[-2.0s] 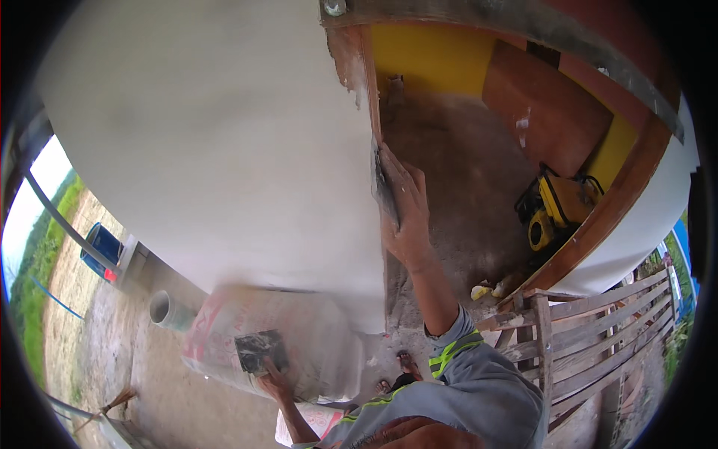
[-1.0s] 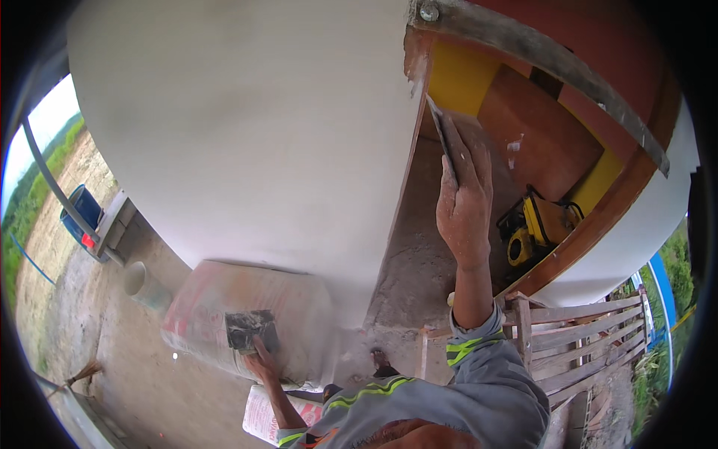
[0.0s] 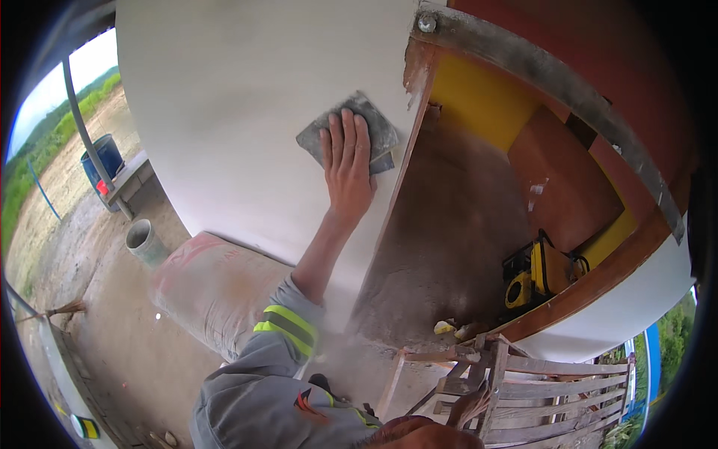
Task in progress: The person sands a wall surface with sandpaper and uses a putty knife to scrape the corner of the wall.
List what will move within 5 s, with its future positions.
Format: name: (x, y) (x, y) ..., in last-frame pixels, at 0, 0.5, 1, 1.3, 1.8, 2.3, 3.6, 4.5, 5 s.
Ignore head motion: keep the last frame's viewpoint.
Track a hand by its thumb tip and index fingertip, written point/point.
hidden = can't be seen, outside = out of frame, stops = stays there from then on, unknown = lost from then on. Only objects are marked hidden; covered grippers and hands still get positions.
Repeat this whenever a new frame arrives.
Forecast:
dark gray sandpaper sheet: (348, 132) (313, 50) outside (347, 43) (347, 22) (351, 137) (323, 94) (314, 32) (342, 112)
flat metal putty knife: (484, 386) (479, 376) (498, 373) (513, 390) (506, 397) (510, 398) (507, 395) (506, 398) (509, 392)
left hand: (358, 155)/(360, 116) (323, 65)/(327, 20) (345, 25)/outside (356, 63)/(368, 14) (357, 60)/(374, 14) (352, 139)/(378, 108) (333, 112)/(334, 69) (327, 53)/(332, 14) (358, 129)/(363, 93)
right hand: (476, 384)/(486, 376) (469, 381)/(484, 367) (490, 374)/(504, 361) (503, 386)/(523, 380) (499, 396)/(513, 387) stops

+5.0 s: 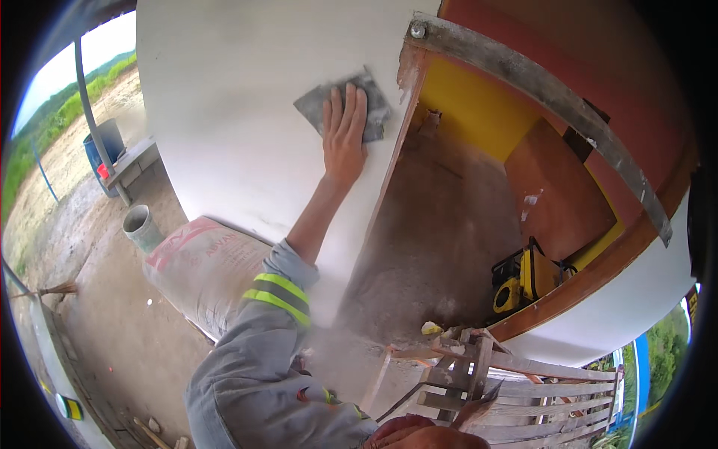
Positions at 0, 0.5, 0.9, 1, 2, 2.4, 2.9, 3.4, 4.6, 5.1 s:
dark gray sandpaper sheet: (342, 107) (360, 201) (356, 243) (341, 292) (331, 236) (314, 313) (240, 293) stops
flat metal putty knife: (492, 392) (495, 393) (493, 395) (493, 393) (495, 394) (453, 373) (357, 290) (347, 280) stops
left hand: (356, 123)/(362, 90) (370, 211)/(378, 191) (359, 258)/(361, 237) (345, 305)/(343, 283) (339, 256)/(331, 224) (313, 326)/(316, 312) (234, 289)/(230, 287) (230, 290)/(221, 288) stops
right hand: (487, 392)/(501, 384) (490, 394)/(502, 386) (491, 394)/(500, 388) (491, 393)/(501, 386) (492, 391)/(502, 384) (459, 376)/(459, 377) (370, 291)/(369, 286) (359, 277)/(359, 273) stops

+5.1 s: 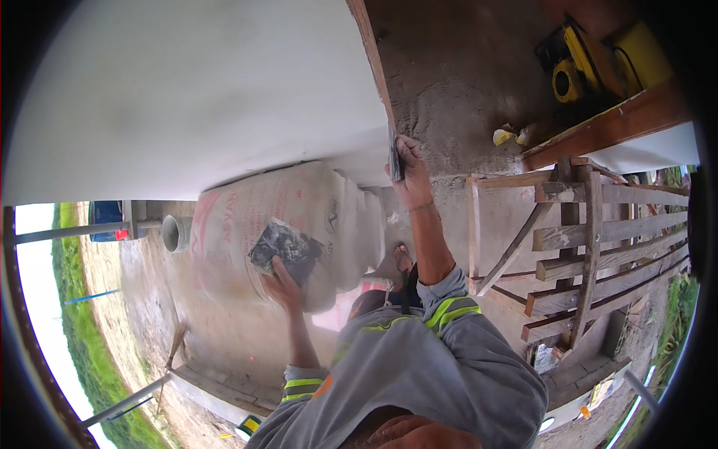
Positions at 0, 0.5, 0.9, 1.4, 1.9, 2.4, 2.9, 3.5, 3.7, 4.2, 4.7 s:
flat metal putty knife: (395, 157) (400, 162) (399, 162) (396, 161) (387, 143) (441, 149) (402, 137) (399, 136) (400, 135) (400, 139) (411, 187)
right hand: (405, 140)/(402, 137) (408, 148)/(405, 146) (412, 144)/(407, 140) (408, 143)/(404, 139) (405, 121)/(402, 117) (448, 151)/(455, 134) (404, 144)/(404, 120) (402, 147)/(399, 116) (403, 142)/(398, 109) (403, 145)/(400, 117) (411, 187)/(410, 168)

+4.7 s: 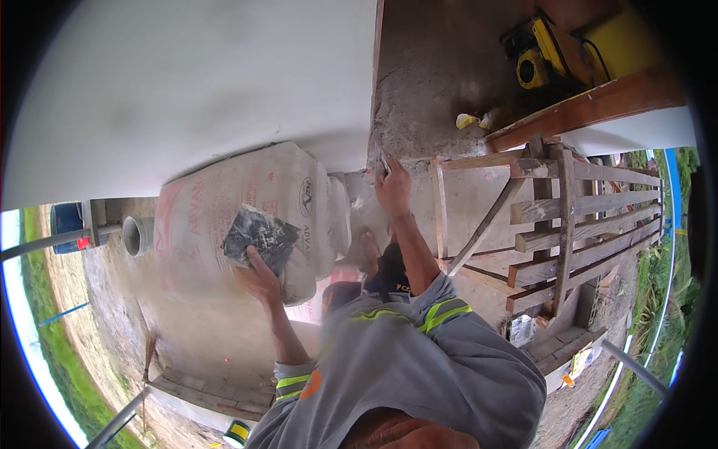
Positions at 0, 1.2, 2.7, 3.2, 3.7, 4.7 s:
flat metal putty knife: (384, 164) (384, 110) (379, 116) (386, 120) (384, 112) (382, 116)
right hand: (384, 164)/(382, 144) (387, 116)/(385, 88) (384, 121)/(381, 97) (391, 128)/(391, 105) (382, 119)/(385, 104) (385, 121)/(383, 99)

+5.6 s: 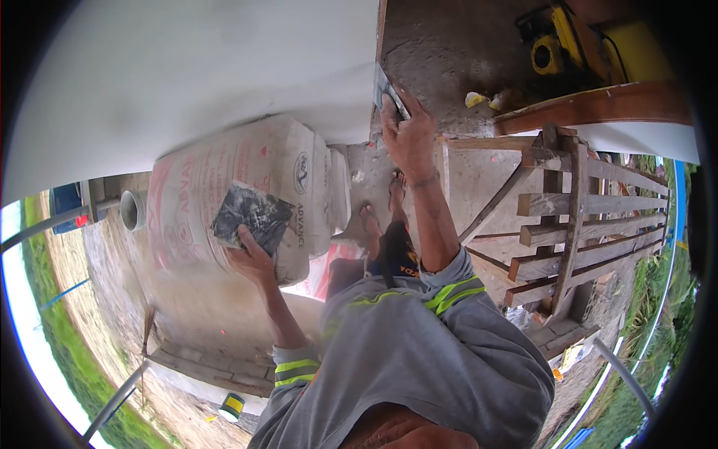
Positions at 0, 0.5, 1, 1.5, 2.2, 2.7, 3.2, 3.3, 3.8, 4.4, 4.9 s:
dark gray sandpaper sheet: (252, 218) (251, 218) (251, 216) (254, 213) (254, 214) (254, 215) (252, 213) (254, 209) (351, 75) outside (386, 140)
flat metal putty knife: (388, 92) (385, 93) (392, 96) (385, 151) (392, 67) (393, 69) (401, 136) (412, 159) (439, 193) (457, 213) (462, 213)
left hand: (241, 226)/(230, 223) (241, 226)/(228, 224) (241, 225)/(229, 221) (242, 221)/(230, 218) (243, 221)/(231, 217) (243, 222)/(233, 219) (242, 222)/(231, 218) (243, 217)/(241, 212) (357, 99)/(377, 78) (335, 14)/outside (386, 149)/(410, 126)
right hand: (390, 97)/(389, 75) (389, 103)/(384, 80) (394, 108)/(399, 83) (381, 151)/(384, 135) (393, 75)/(389, 40) (398, 80)/(394, 41) (405, 148)/(408, 126) (414, 162)/(418, 146) (439, 190)/(441, 179) (461, 214)/(463, 206) (467, 213)/(468, 207)

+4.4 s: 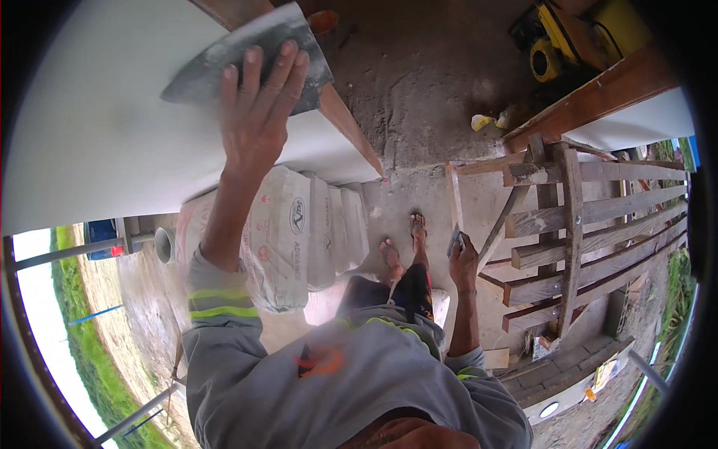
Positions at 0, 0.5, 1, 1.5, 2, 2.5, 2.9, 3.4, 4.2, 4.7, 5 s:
dark gray sandpaper sheet: (252, 65) (369, 180) (286, 73) (170, 109) (372, 209) (266, 151) (275, 75) (164, 35) (246, 90) (153, 22) (283, 109)
flat metal putty knife: (455, 240) (460, 240) (442, 219) (455, 237) (462, 236) (590, 183) (577, 188) stops
left hand: (278, 89)/(300, 56) (370, 188)/(388, 164) (318, 87)/(323, 57) (207, 135)/(153, 96) (372, 210)/(370, 204) (297, 165)/(265, 147) (308, 68)/(275, 43) (204, 15)/outside (283, 65)/(236, 51) outside (321, 94)/(286, 76)
right hand: (459, 242)/(462, 233) (463, 240)/(466, 233) (445, 217)/(449, 205) (460, 231)/(460, 219) (468, 231)/(471, 217) (579, 189)/(593, 173) (572, 192)/(580, 176) (571, 194)/(578, 179) unknown

